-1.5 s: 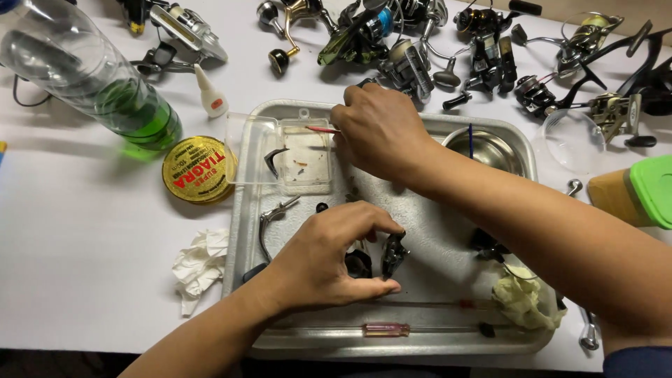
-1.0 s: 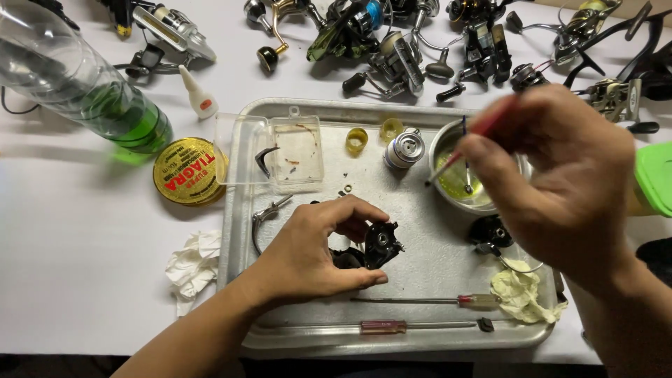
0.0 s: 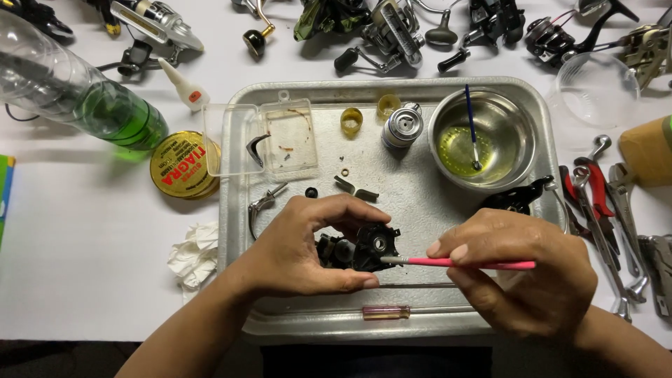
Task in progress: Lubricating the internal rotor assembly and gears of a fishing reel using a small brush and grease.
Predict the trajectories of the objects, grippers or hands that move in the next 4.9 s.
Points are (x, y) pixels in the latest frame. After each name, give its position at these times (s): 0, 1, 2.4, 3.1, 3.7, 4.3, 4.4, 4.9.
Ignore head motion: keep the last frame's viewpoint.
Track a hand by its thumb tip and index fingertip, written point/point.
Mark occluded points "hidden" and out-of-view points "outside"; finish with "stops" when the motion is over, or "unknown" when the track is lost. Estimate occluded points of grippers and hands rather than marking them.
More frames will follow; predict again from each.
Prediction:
small pink-handled brush: (455, 262) (459, 246) (451, 237) (451, 261) (458, 261) (457, 260) (457, 264) (455, 258)
left hand: (376, 285)/(388, 220) (376, 288)/(386, 225) (376, 291)/(388, 230) (371, 294)/(386, 231) (370, 296)/(387, 234) (373, 293)/(384, 231) stops
right hand: (450, 268)/(456, 256) (455, 248)/(464, 240) (451, 241)/(451, 229) (448, 266)/(459, 257) (463, 261)/(471, 260) (455, 258)/(464, 257) (450, 266)/(456, 259) (455, 259)/(465, 255)

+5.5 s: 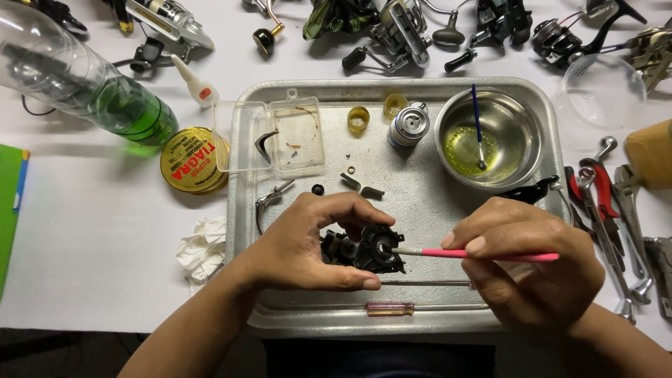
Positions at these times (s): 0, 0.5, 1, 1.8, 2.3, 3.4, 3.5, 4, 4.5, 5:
small pink-handled brush: (468, 254) (470, 259) (483, 248) (461, 231) (468, 224) (468, 245) (462, 249) (469, 255) (471, 251) (464, 242)
left hand: (378, 287)/(390, 227) (377, 292)/(393, 228) (375, 294)/(388, 227) (376, 290)/(367, 229) (376, 290)/(367, 229) (374, 287)/(370, 229) (375, 287)/(370, 229) (377, 286)/(366, 230) (376, 284)/(367, 227) (380, 287)/(377, 231)
right hand: (468, 260)/(478, 247) (472, 262)/(478, 255) (490, 253)/(495, 239) (471, 236)/(474, 222) (482, 229)/(485, 214) (472, 247)/(480, 239) (461, 251)/(468, 243) (466, 251)/(477, 252) (478, 256)/(479, 245) (474, 248)/(467, 235)

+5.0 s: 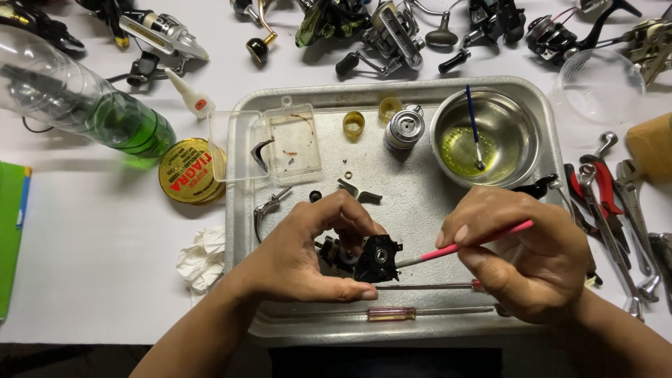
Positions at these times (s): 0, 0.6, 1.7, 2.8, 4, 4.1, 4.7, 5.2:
small pink-handled brush: (458, 247) (458, 252) (443, 266) (453, 265) (448, 263) (445, 274) (443, 261) (452, 269)
left hand: (376, 294)/(371, 237) (375, 294)/(375, 238) (373, 296)/(358, 239) (371, 294)/(364, 241) (372, 295)/(358, 243) stops
right hand: (468, 253)/(460, 239) (468, 254)/(461, 243) (444, 268)/(450, 266) (454, 272)/(459, 267) (451, 268)/(455, 263) (452, 282)/(450, 273) (447, 265)/(450, 260) (454, 271)/(459, 269)

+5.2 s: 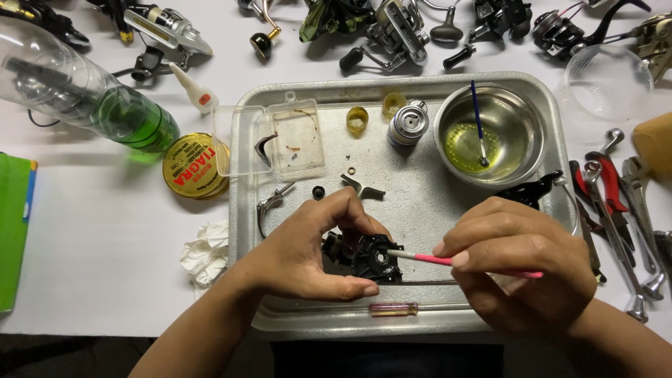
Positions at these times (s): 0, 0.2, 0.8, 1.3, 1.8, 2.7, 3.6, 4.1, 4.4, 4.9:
small pink-handled brush: (457, 262) (449, 265) (461, 260) (484, 242) (454, 252) (455, 250) (466, 243) (484, 238) (460, 248) (464, 253)
right hand: (459, 264)/(464, 263) (456, 272)/(457, 267) (458, 267)/(466, 262) (487, 243)/(498, 235) (460, 263)/(461, 249) (467, 259)/(453, 244) (469, 241)/(469, 236) (486, 237)/(489, 227) (458, 245)/(464, 240) (464, 256)/(466, 248)

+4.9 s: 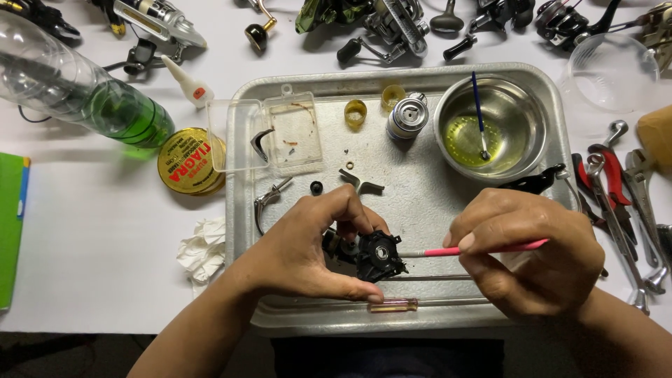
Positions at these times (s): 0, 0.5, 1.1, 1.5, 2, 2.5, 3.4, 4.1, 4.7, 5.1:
right hand: (464, 253)/(466, 245) (453, 260)/(454, 246) (454, 256)/(456, 245) (475, 264)/(466, 244) (467, 265)/(459, 248) (469, 269)/(452, 244) (475, 261)/(460, 234) (474, 266)/(462, 241) (455, 249)/(457, 244) (466, 263)/(465, 251)

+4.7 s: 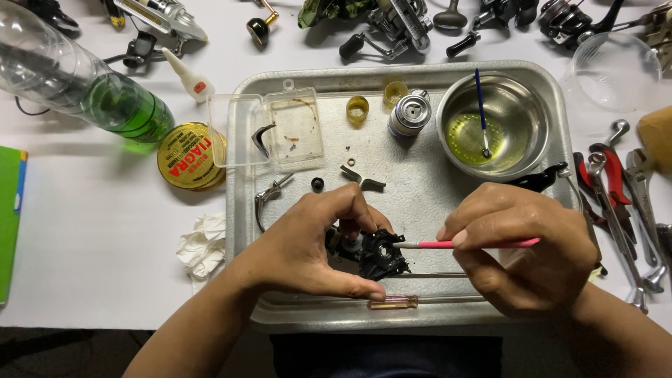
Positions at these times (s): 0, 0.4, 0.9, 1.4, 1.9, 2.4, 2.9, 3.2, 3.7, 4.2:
small pink-handled brush: (458, 244) (464, 251) (448, 252) (457, 248) (450, 255) (455, 240) (460, 244) (456, 245) (460, 209) (442, 211)
right hand: (459, 245)/(461, 240) (470, 259)/(470, 247) (469, 272)/(454, 249) (473, 262)/(461, 240) (472, 271)/(453, 251) (459, 244)/(459, 236) (462, 247)/(464, 239) (456, 248)/(458, 240) (468, 209)/(468, 198) (455, 199)/(460, 196)

